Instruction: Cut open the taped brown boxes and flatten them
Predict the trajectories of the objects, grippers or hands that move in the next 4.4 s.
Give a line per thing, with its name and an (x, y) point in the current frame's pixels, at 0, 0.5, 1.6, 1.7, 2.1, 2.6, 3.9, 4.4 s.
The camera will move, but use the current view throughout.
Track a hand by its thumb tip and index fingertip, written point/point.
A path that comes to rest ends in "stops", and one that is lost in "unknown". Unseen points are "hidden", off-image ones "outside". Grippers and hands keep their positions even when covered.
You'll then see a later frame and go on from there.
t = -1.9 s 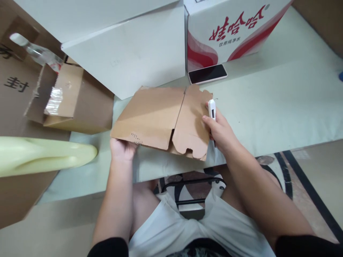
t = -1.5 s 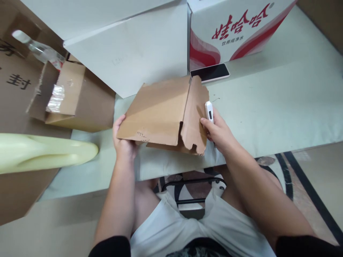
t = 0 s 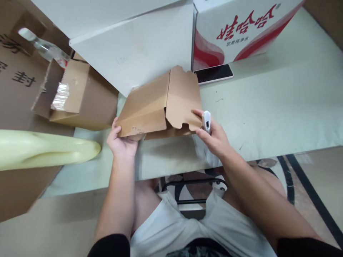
white utility knife: (207, 124) (216, 118) (202, 124) (199, 125) stops
left hand: (120, 127)/(116, 119) (122, 128)/(122, 123) (124, 127)/(128, 120) (124, 127)/(128, 120) (123, 127)/(127, 120) (123, 127)/(127, 120) (124, 127)/(128, 123) (124, 127)/(128, 124)
right hand: (193, 129)/(192, 111) (201, 125)/(202, 103) (191, 130)/(194, 117) (190, 131)/(193, 118) (189, 132)/(193, 119) (189, 132)/(193, 119) stops

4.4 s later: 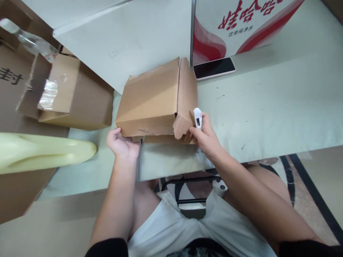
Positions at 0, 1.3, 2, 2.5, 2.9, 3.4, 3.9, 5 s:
white utility knife: (198, 121) (198, 121) (196, 122) (195, 122) (195, 122) (195, 122) (196, 122) (206, 123)

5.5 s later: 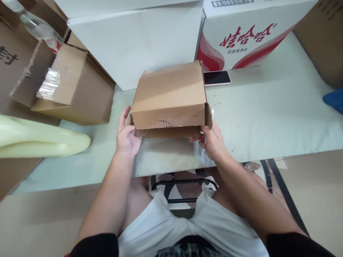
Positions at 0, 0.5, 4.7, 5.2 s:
brown cardboard box with notched flaps: (170, 100) (150, 112) (157, 142) (152, 142)
white utility knife: (212, 116) (200, 127) (198, 126) (199, 124)
left hand: (138, 124)/(129, 108) (114, 114)/(122, 107) unknown
right hand: (198, 122)/(198, 114) (189, 131)/(188, 129) (188, 133)/(188, 136) (195, 134)/(193, 132)

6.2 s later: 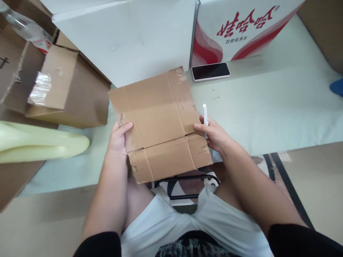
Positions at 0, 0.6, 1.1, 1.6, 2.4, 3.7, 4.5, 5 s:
brown cardboard box with notched flaps: (159, 124) (160, 120) (138, 94) (150, 112) (161, 120) (161, 109) (164, 108) (156, 93)
white utility knife: (205, 119) (204, 118) (213, 117) (211, 118) (211, 114) (205, 123) (225, 109) (211, 116)
left hand: (135, 123)/(130, 114) (141, 128)/(131, 117) (122, 119)/(113, 114) (128, 118)/(111, 112) (160, 134)/(153, 117) (160, 131)/(138, 106) (124, 115)/(119, 120) (118, 114)/(115, 123)
right hand: (191, 127)/(194, 125) (189, 128)/(188, 125) (204, 112)/(198, 117) (195, 119)/(203, 121) (201, 121)/(205, 121) (189, 127)/(190, 123) (209, 108)/(207, 109) (195, 121)/(202, 104)

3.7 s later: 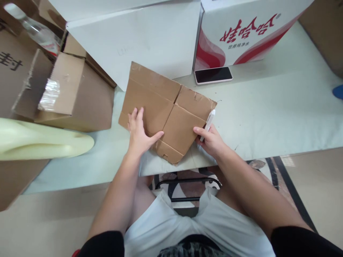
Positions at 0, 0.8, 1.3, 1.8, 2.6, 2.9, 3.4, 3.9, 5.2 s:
brown cardboard box with notched flaps: (166, 111) (169, 110) (161, 95) (178, 116) outside (293, 15) stops
brown cardboard box with clear tape: (74, 94) (74, 94) (74, 94) (74, 94) (74, 94) (74, 94) (88, 102) (109, 91) (130, 102)
white utility knife: (208, 125) (228, 112) (214, 119) (247, 113) outside (269, 77) (28, 98) (83, 77) (188, 128)
left hand: (163, 133)/(142, 108) (129, 116)/(124, 120) (123, 115)/(120, 124) (122, 114)/(129, 117) (135, 120)/(140, 122) (129, 120)/(136, 123) (127, 122)/(126, 133) (83, 153)/(88, 166) (111, 114)/(122, 115)
right hand: (192, 128)/(193, 125) (212, 110)/(210, 112) (199, 123)/(205, 106) (222, 119)/(220, 116) (332, 59)/outside (246, 89)/(245, 88) (39, 115)/(44, 116) (83, 93)/(97, 104) (178, 133)/(171, 126)

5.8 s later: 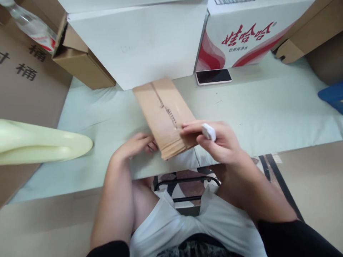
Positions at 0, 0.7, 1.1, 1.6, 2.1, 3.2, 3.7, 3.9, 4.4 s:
brown cardboard box with clear tape: (165, 118) (169, 120) (169, 119) (168, 119) (168, 120) (168, 121) (153, 109) (161, 114) (167, 116)
white utility knife: (208, 132) (255, 130) (222, 149) (219, 156) (248, 154) (231, 154) (239, 121) (203, 129) (201, 126)
left hand: (154, 129)/(153, 137) (147, 133)/(150, 114) (147, 132)/(151, 114) (146, 132)/(151, 115) (147, 132)/(151, 115) (147, 132)/(151, 115) (127, 119)/(124, 112) (120, 115)/(134, 115) (140, 119)/(142, 117)
right hand: (192, 141)/(179, 139) (271, 114)/(216, 115) (198, 147)/(193, 143) (192, 151)/(186, 150) (217, 139)/(210, 149) (203, 141)/(204, 150) (215, 119)/(211, 118) (192, 132)/(184, 122) (189, 131)/(191, 118)

